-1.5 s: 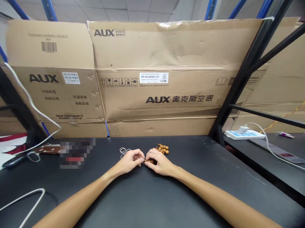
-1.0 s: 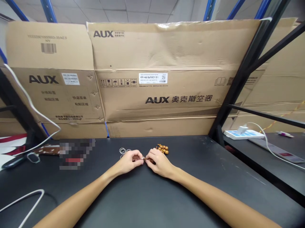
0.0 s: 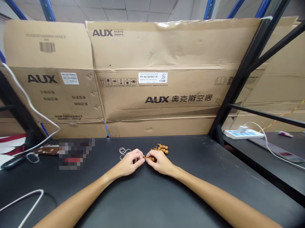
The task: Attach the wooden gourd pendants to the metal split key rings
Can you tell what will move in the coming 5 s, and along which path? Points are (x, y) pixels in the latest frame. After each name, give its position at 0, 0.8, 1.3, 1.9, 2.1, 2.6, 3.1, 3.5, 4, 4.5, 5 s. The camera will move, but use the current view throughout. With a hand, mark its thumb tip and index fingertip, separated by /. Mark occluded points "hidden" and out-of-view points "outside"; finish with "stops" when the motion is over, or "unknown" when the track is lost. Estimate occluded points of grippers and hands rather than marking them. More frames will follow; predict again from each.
wooden gourd pendant: (152, 158) (151, 158) (152, 157) (152, 157) (151, 159) (153, 155) (154, 152) (156, 150) (159, 148) (161, 145) (161, 145)
metal split key ring: (143, 158) (144, 158) (143, 157) (144, 158) (143, 158) (144, 157) (131, 153) (128, 151) (125, 148) (122, 146) (122, 146)
left hand: (145, 160)/(142, 165) (145, 162)/(145, 165) (143, 159)/(145, 163) (144, 161)/(145, 165) (144, 162)/(145, 164) (143, 161)/(144, 164) (134, 153)/(133, 148) (129, 150)/(131, 144) (139, 155)/(138, 144) (144, 166)/(144, 150) (145, 169)/(144, 150)
right hand: (148, 159)/(147, 161) (148, 158)/(147, 159) (148, 158)/(148, 159) (148, 157)/(148, 158) (147, 160)/(146, 161) (149, 155)/(148, 157) (151, 153)/(152, 149) (154, 150)/(151, 147) (148, 155)/(146, 145) (147, 162)/(145, 149) unknown

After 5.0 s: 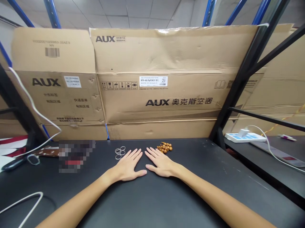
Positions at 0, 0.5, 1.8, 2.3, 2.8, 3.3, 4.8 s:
wooden gourd pendant: (162, 149) (162, 149) (162, 149) (162, 149) (151, 153) (152, 158) (148, 159)
metal split key ring: (122, 153) (122, 153) (122, 153) (122, 153) (131, 155) (141, 158) (143, 160)

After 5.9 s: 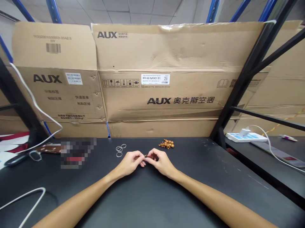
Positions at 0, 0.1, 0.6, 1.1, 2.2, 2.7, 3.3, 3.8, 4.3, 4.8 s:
wooden gourd pendant: (150, 158) (150, 158) (147, 161) (153, 159) (151, 162) (151, 158) (150, 163) stops
left hand: (146, 157)/(146, 161) (146, 156)/(146, 161) (145, 156)/(146, 161) (146, 157)/(145, 164) (145, 156)/(144, 161) (147, 159)/(146, 164) (146, 158)/(145, 163) (146, 159)/(145, 165) (148, 162)/(150, 166) (147, 160)/(147, 164)

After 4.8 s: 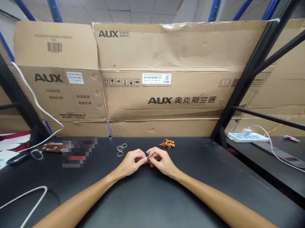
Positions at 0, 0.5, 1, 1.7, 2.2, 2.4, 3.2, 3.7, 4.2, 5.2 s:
wooden gourd pendant: (152, 164) (151, 164) (152, 159) (149, 162) (149, 162) (149, 162) (148, 162) (147, 163) (152, 157) (144, 137)
metal split key ring: (147, 158) (147, 158) (146, 156) (142, 158) (145, 163) (146, 163) (144, 162) (143, 160) (145, 154) (139, 138)
left hand: (148, 159)/(148, 164) (148, 160)/(148, 165) (146, 156)/(146, 161) (145, 153)/(143, 161) (145, 158)/(148, 162) (146, 161)/(148, 163) (143, 159)/(142, 163) (141, 156)/(138, 163) (141, 156)/(139, 159) (143, 160)/(144, 152)
right hand: (149, 158)/(150, 158) (148, 158)/(149, 159) (147, 159)/(147, 158) (149, 162)/(146, 163) (150, 161)/(148, 163) (149, 160)/(148, 162) (149, 162)/(148, 165) (148, 162)/(147, 165) (148, 157)/(148, 153) (147, 169)/(145, 152)

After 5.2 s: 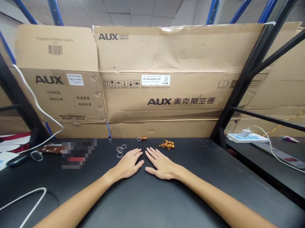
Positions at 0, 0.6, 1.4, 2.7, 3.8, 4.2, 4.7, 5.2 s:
metal split key ring: (124, 146) (124, 146) (140, 154) (143, 159) (142, 158) (142, 157) (143, 158) (144, 160)
wooden gourd pendant: (164, 145) (164, 145) (159, 148) (148, 158) (148, 158) (149, 157) (147, 160) (148, 161)
left hand: (143, 162)/(144, 153) (141, 157)/(136, 149) (139, 157)/(143, 154) (142, 159)/(142, 163) (142, 159)/(142, 162) (143, 158)/(143, 161) (145, 158)/(144, 163) (145, 158)/(144, 164)
right hand: (147, 170)/(145, 153) (147, 168)/(146, 151) (161, 151)/(157, 147) (150, 159)/(146, 157) (148, 162)/(148, 159) (149, 157)/(149, 160) stops

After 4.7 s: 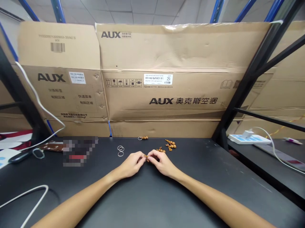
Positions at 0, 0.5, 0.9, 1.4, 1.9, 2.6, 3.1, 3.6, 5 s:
metal split key ring: (145, 157) (145, 160) (146, 165) (146, 160) (146, 160) (145, 160) (146, 161) (145, 160) (138, 139)
wooden gourd pendant: (148, 159) (149, 160) (150, 162) (152, 159) (151, 159) (150, 161) (150, 160) (149, 158) (144, 139)
left hand: (146, 158)/(145, 163) (146, 158)/(145, 164) (147, 162)/(143, 168) (145, 162)/(145, 165) (145, 161)/(144, 164) (146, 162)/(144, 163) (146, 164)/(145, 164) (145, 162)/(145, 165) (146, 163)/(146, 154)
right hand: (148, 157)/(148, 160) (150, 156)/(150, 160) (150, 155)/(150, 160) (149, 162)/(149, 160) (150, 160)/(149, 160) (151, 159)/(149, 159) (151, 158)/(149, 159) (151, 157)/(148, 155) (148, 163)/(146, 152)

